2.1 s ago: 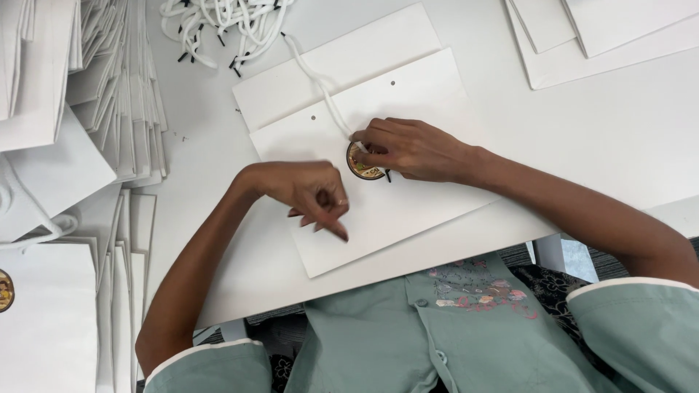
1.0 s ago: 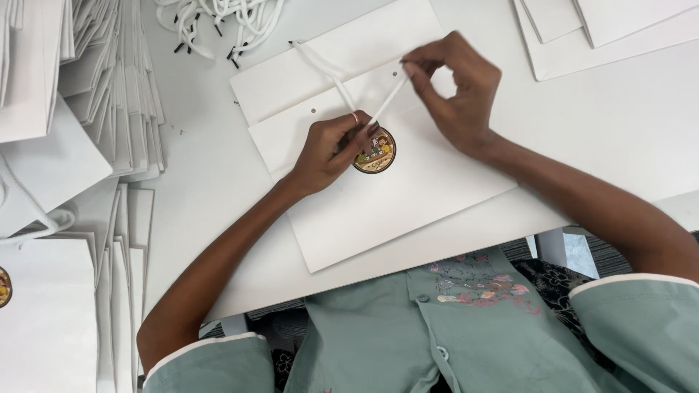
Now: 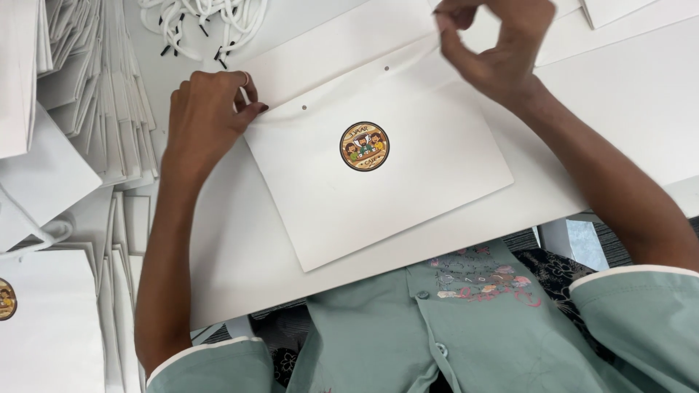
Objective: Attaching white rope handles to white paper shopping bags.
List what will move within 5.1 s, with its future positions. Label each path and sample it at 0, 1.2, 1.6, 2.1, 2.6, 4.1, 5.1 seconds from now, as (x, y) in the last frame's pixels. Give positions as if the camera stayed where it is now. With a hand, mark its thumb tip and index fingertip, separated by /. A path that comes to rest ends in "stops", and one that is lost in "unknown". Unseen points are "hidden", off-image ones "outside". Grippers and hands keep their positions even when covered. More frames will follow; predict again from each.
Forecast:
white paper bag with round logo: (375, 153) (367, 164) (369, 163) (368, 163) (373, 170) (366, 164) (367, 161)
white rope handle with black tips: (344, 74) (383, 117) (387, 119) (386, 123) (395, 136) (385, 134) (371, 142)
left hand: (256, 100)/(245, 93) (378, 85)/(374, 73) (370, 97)/(377, 86) (370, 97)/(375, 84) (386, 108)/(389, 100) (370, 98)/(373, 90) (249, 131)/(272, 112)
right hand: (432, 23)/(433, 25) (391, 81)/(394, 65) (393, 90)/(396, 73) (395, 88)/(398, 73) (415, 83)/(413, 80) (397, 117)/(408, 110) (304, 200)/(271, 193)

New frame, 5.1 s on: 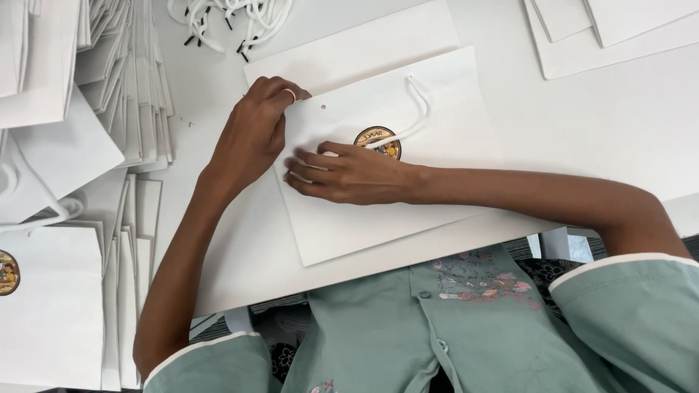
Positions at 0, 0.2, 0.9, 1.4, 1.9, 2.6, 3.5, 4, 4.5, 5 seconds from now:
white paper bag with round logo: (388, 156) (368, 161) (374, 184) (376, 189) (376, 192) (377, 191) (382, 190) (382, 190) stops
white rope handle with black tips: (393, 138) (399, 144) (413, 137) (415, 131) (415, 136) (416, 137) (422, 142) stops
left hand: (274, 114)/(299, 98) (273, 124)/(288, 111) (315, 145)/(325, 131) (318, 152)/(326, 138) (308, 165)/(322, 153) (313, 156)/(323, 151) (316, 153)/(323, 156) (313, 144)/(320, 145) (322, 127)/(325, 125) (328, 134)/(330, 129)
right hand: (320, 188)/(289, 178) (338, 184)/(320, 175) (346, 157)/(335, 148) (339, 169)/(336, 159) (337, 177)/(337, 169) (333, 176)/(342, 160) (335, 174)/(343, 164) (337, 172)/(350, 165) (342, 171)/(348, 157) (337, 174)/(346, 152)

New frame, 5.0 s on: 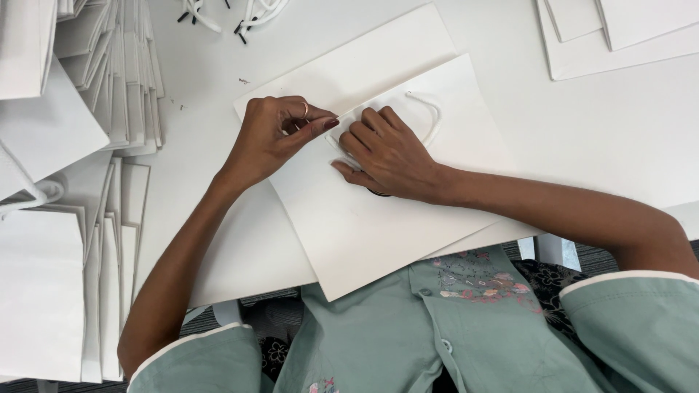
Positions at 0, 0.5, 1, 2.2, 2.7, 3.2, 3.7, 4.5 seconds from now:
white paper bag with round logo: (388, 178) (388, 179) (393, 184) (413, 181) (413, 177) (413, 177) (413, 177) (421, 179)
white rope handle with black tips: (429, 136) (420, 147) (423, 151) (419, 155) stops
white rope handle with black tips: hidden hidden hidden (380, 84) (269, 44) (329, 147) outside (351, 48)
left hand: (330, 123)/(332, 118) (330, 127)/(331, 122) (272, 63)/(276, 46) (375, 153)/(386, 139) (221, 62)/(213, 51) (327, 115)/(337, 103) outside (408, 137)/(400, 82)
right hand: (339, 165)/(348, 143) (348, 175)/(355, 174) (341, 189)/(349, 180) (391, 82)/(368, 69) (394, 45)/(394, 42) (358, 189)/(346, 159) (398, 69)/(394, 73) (434, 30)/(427, 25)

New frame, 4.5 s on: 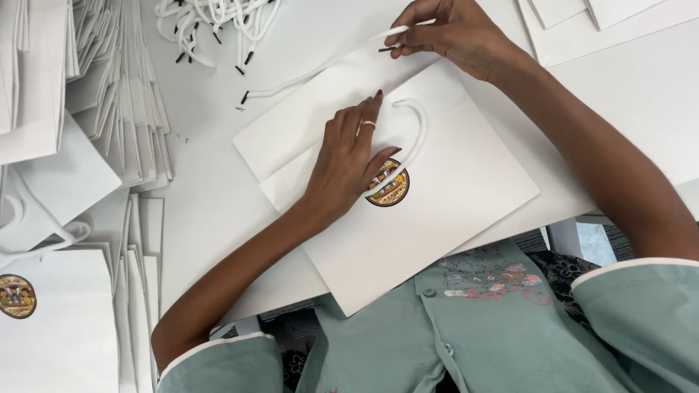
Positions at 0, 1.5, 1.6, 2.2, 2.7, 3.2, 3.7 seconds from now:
white paper bag with round logo: (395, 190) (374, 204) (374, 205) stops
white rope handle with black tips: (325, 67) (339, 55) (339, 55) (333, 62) stops
left hand: (391, 146)/(375, 94) (372, 151)/(391, 137) (370, 150)/(390, 139) (385, 152)/(387, 140) stops
right hand: (403, 38)/(396, 34) (398, 105)/(391, 104) (397, 110)/(390, 108) (394, 123)/(385, 121) (406, 132)/(382, 117) (385, 122)/(375, 109) (387, 107)/(391, 114)

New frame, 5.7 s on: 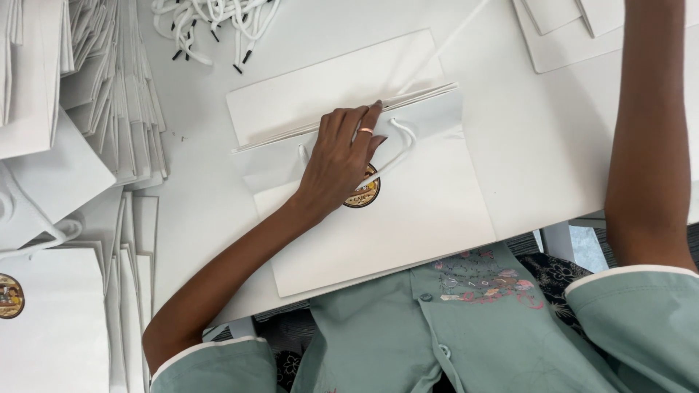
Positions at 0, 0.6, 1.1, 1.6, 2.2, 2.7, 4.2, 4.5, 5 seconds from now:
white paper bag with round logo: (366, 194) (375, 191) (378, 187) (380, 196) (383, 195) (377, 191) (382, 185) (387, 182) (388, 181)
white rope handle with black tips: hidden hidden (459, 40) (457, 82) (423, 58) (424, 63) (386, 82) stops
left hand: (381, 138)/(375, 103) (306, 165)/(291, 131) (309, 157)/(304, 134) (311, 160)/(311, 149) (310, 159)/(314, 152) (307, 155)/(297, 131) (312, 160)/(314, 159) stops

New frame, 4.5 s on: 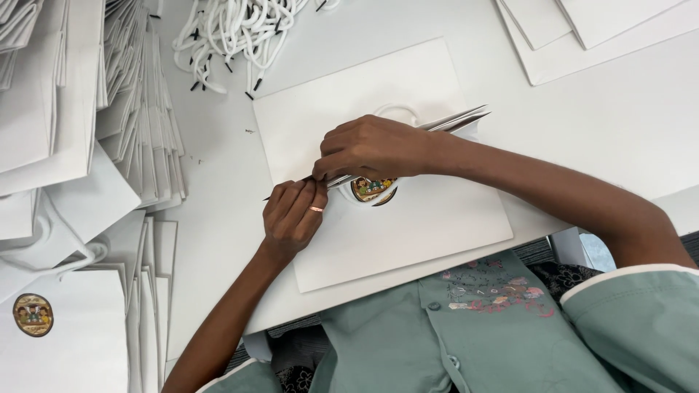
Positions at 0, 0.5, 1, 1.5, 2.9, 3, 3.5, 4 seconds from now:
white paper bag with round logo: (393, 203) (394, 202) (394, 202) (396, 204) (389, 233) (391, 232) (391, 227) (391, 186)
white rope handle with black tips: (375, 201) (375, 201) (375, 201) (375, 201) (367, 63) (366, 53) (356, 90) (356, 90)
white rope handle with black tips: (388, 108) (384, 108) (385, 108) (393, 111) (364, 67) (360, 59) (364, 81) (364, 81)
plain white flat paper bag: (358, 98) (358, 98) (358, 98) (358, 98) (358, 98) (358, 98) (358, 98) (296, 118)
left hand: (321, 186)/(322, 182) (320, 186)/(323, 180) (322, 182)/(322, 181) (325, 184)/(323, 175) (328, 182)/(312, 167) (329, 183)/(317, 169) (327, 178)/(309, 168) (293, 167)/(281, 172)
right hand: (338, 175)/(322, 171) (341, 173)/(318, 167) (339, 173)/(330, 160) (323, 159)/(345, 161) (362, 90)/(365, 104) (367, 68)/(359, 72) (412, 88)/(444, 74) (441, 87)/(404, 62)

